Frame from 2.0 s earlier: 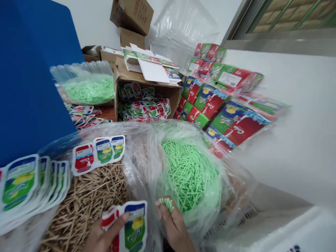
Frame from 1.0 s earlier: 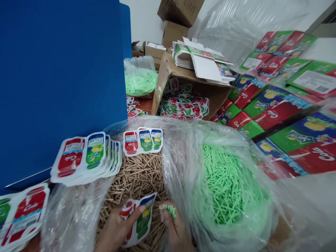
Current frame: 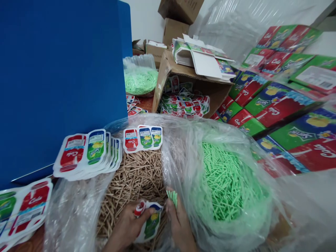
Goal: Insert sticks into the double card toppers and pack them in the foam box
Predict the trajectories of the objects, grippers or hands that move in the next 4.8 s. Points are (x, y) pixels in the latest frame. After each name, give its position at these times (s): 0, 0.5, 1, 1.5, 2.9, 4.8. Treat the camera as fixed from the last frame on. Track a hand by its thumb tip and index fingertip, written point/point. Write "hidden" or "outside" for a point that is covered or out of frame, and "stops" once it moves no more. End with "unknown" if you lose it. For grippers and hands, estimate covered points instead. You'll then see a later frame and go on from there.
red and green double card topper: (147, 220) (154, 209) (159, 216) (162, 222) (141, 216) (94, 152)
bunch of green sticks: (172, 197) (183, 203) (177, 200) (170, 198) hidden hidden
stack of double card toppers: (87, 155) (87, 155) (87, 155) (87, 155) (87, 155) (101, 159)
left hand: (154, 206)/(148, 218) (156, 209)/(151, 219) (155, 215)/(161, 217) (158, 220)/(165, 221) (140, 207)/(142, 203) (80, 147)/(75, 142)
right hand: (169, 201)/(165, 190) (183, 193)/(175, 197) (173, 190)/(165, 197) (166, 186)/(162, 192) (150, 218)/(146, 205) unknown

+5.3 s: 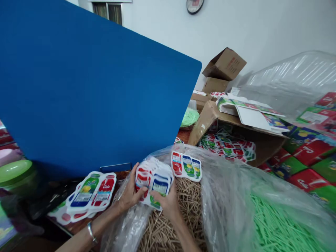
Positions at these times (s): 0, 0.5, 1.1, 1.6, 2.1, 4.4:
stack of double card toppers: (154, 182) (151, 203) (151, 199) (157, 180) (154, 163) hidden
left hand: (146, 185)/(136, 162) (134, 227)/(132, 168) (134, 228)/(132, 165) (146, 193)/(151, 157) (149, 176)/(148, 147) unknown

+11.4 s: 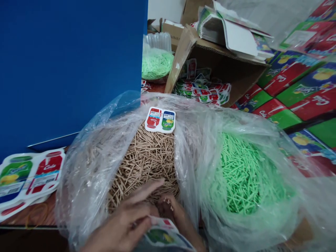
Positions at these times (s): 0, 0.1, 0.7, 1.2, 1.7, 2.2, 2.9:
red and green double card topper: (164, 235) (155, 215) (143, 193) (144, 189) (150, 201) (158, 223) (160, 225)
bunch of brown sticks: hidden hidden (178, 206) (179, 205) (187, 204) (177, 194) (174, 194)
left hand: (149, 216)/(160, 222) (144, 202)/(148, 204) (140, 186)/(135, 177) (142, 183)/(140, 181) (148, 187)/(140, 198) (162, 208)/(158, 210) (162, 209)/(161, 210)

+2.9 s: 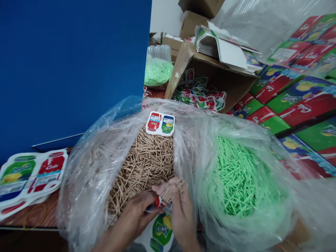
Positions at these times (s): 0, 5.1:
red and green double card topper: (159, 224) (205, 211)
left hand: (161, 208)/(161, 209) (211, 200)/(205, 204)
right hand: (172, 184)/(163, 186) (252, 168)/(237, 170)

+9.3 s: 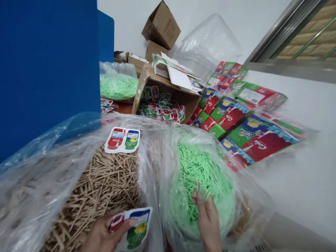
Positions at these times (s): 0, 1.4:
red and green double card topper: (129, 228) (146, 237)
bunch of green sticks: (202, 194) (167, 220)
left hand: (137, 216)/(128, 225) (147, 233)/(142, 248)
right hand: (198, 194)/(194, 193) (164, 213)/(159, 223)

